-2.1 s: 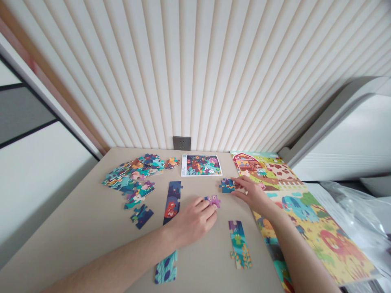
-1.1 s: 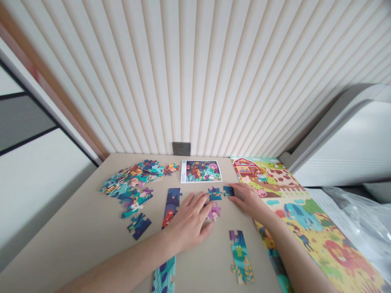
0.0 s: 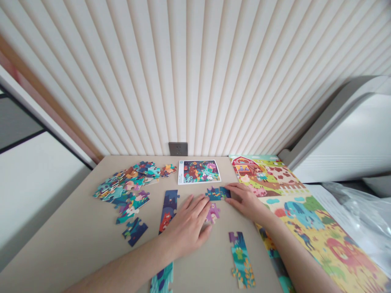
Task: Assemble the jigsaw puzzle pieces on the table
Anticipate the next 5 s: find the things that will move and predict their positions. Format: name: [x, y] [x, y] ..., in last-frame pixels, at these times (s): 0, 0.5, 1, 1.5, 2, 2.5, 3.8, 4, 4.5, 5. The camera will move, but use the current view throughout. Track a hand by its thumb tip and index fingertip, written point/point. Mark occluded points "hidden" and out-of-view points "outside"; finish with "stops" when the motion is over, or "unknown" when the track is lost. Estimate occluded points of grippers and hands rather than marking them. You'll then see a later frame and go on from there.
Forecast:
dark blue corner puzzle piece: [225, 192] [224, 192] [225, 193] [226, 193] [224, 192] [226, 193] [224, 189] [226, 187] [230, 186] [230, 186]
purple flower puzzle piece: [213, 213] [213, 213] [213, 213] [213, 213] [213, 213] [213, 213] [213, 213] [213, 213] [211, 210] [213, 222]
left hand: [212, 226]/[214, 205] [212, 226]/[214, 205] [212, 226]/[214, 205] [212, 226]/[214, 205] [211, 226]/[214, 205] [211, 226]/[214, 205] [211, 226]/[214, 206] [211, 226]/[215, 205] [210, 226]/[211, 202] [214, 231]/[217, 218]
right hand: [228, 199]/[223, 188] [228, 197]/[221, 190] [226, 199]/[220, 190] [222, 198]/[220, 190] [223, 196]/[220, 191] [224, 198]/[220, 191] [225, 197]/[216, 186] [228, 194]/[221, 185] [224, 204]/[216, 202] [217, 204]/[214, 197]

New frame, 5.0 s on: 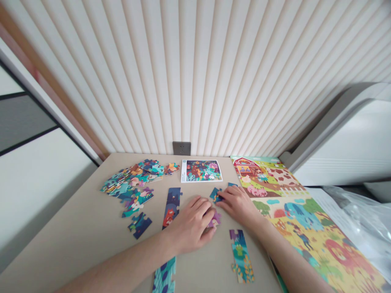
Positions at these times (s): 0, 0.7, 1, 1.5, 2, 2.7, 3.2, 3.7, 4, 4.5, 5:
dark blue corner puzzle piece: [232, 185] [229, 191] [226, 192] [227, 193] [228, 191] [231, 191] [231, 191] [232, 192] [231, 189] stops
purple flower puzzle piece: [214, 219] [214, 219] [214, 219] [214, 219] [214, 219] [212, 221] [220, 209] stops
left hand: [215, 227]/[218, 215] [212, 218]/[213, 198] [211, 218]/[213, 197] [212, 219]/[213, 199] [212, 221]/[214, 206] [140, 203]/[147, 196] [153, 213]/[161, 207] [222, 250]/[224, 225] [224, 239]/[226, 216] [223, 240]/[226, 216] unknown
right hand: [218, 202]/[216, 196] [233, 196]/[226, 188] [231, 199]/[222, 194] [225, 199]/[222, 190] [226, 200]/[219, 192] [214, 241]/[206, 221] [227, 211]/[221, 202] [231, 197]/[225, 189] [230, 197]/[223, 191] [229, 198]/[222, 191] [227, 199]/[219, 194]

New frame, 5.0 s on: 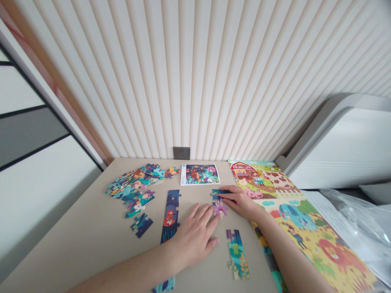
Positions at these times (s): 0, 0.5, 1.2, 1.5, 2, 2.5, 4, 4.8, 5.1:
right hand: [224, 200]/[217, 196] [221, 202]/[217, 200] [219, 203]/[217, 200] [219, 203]/[217, 200] [219, 202]/[216, 200] [220, 202]/[215, 197] [233, 201]/[227, 189] [231, 200]/[224, 197] [226, 199]/[223, 194]

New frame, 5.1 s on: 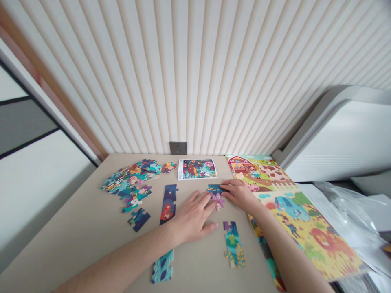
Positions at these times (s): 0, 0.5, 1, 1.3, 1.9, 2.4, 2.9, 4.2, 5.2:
navy edge puzzle piece with teal leaves: [139, 219] [139, 219] [139, 219] [139, 219] [139, 219] [139, 219] [139, 219] [137, 232] [143, 234]
left hand: [218, 226]/[220, 205] [216, 223]/[219, 202] [150, 243]/[160, 222] [146, 278]/[157, 250] [150, 278]/[163, 253] [151, 279]/[163, 252] [144, 278]/[156, 250] [136, 242]/[134, 221] [140, 236]/[142, 223]
right hand: [223, 193]/[220, 188] [222, 193]/[218, 184] [228, 198]/[222, 189] [236, 256]/[227, 240] [236, 262]/[228, 247] [244, 265]/[233, 249] [262, 246]/[256, 231] [258, 227]/[254, 221] [247, 235]/[241, 224]

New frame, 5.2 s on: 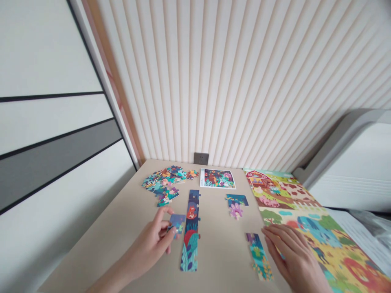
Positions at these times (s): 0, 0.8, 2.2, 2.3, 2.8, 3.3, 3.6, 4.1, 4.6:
navy edge puzzle piece with teal leaves: [177, 225] [207, 208] [208, 197] [206, 195] [203, 195] stops
left hand: [176, 226]/[175, 217] [207, 217]/[207, 199] [193, 206]/[197, 198] [193, 206]/[197, 198] [193, 206]/[198, 198] stops
right hand: [268, 246]/[261, 233] [214, 217]/[211, 201] [213, 201]/[211, 192] [212, 199]/[210, 190] [209, 200]/[207, 189] [207, 200]/[203, 192] [207, 200]/[203, 192] [208, 200]/[203, 195] [208, 199]/[203, 196]

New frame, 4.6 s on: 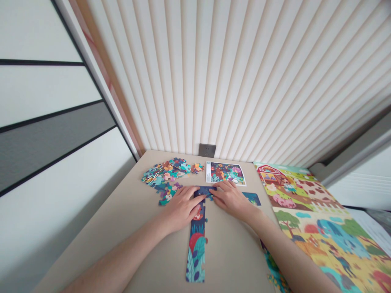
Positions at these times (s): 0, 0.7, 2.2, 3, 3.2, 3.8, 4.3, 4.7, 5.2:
left hand: [198, 205]/[207, 197] [198, 204]/[205, 195] [177, 198]/[178, 186] [178, 197]/[180, 187] [178, 198]/[181, 187] [169, 179]/[170, 176] [157, 171]/[153, 165] [162, 172]/[160, 163] [169, 174]/[168, 161]
right hand: [215, 197]/[209, 193] [230, 190]/[221, 186] [263, 194]/[259, 188] [262, 195]/[257, 189] [263, 195]/[258, 189] [262, 195]/[257, 189] [261, 197]/[255, 190] stops

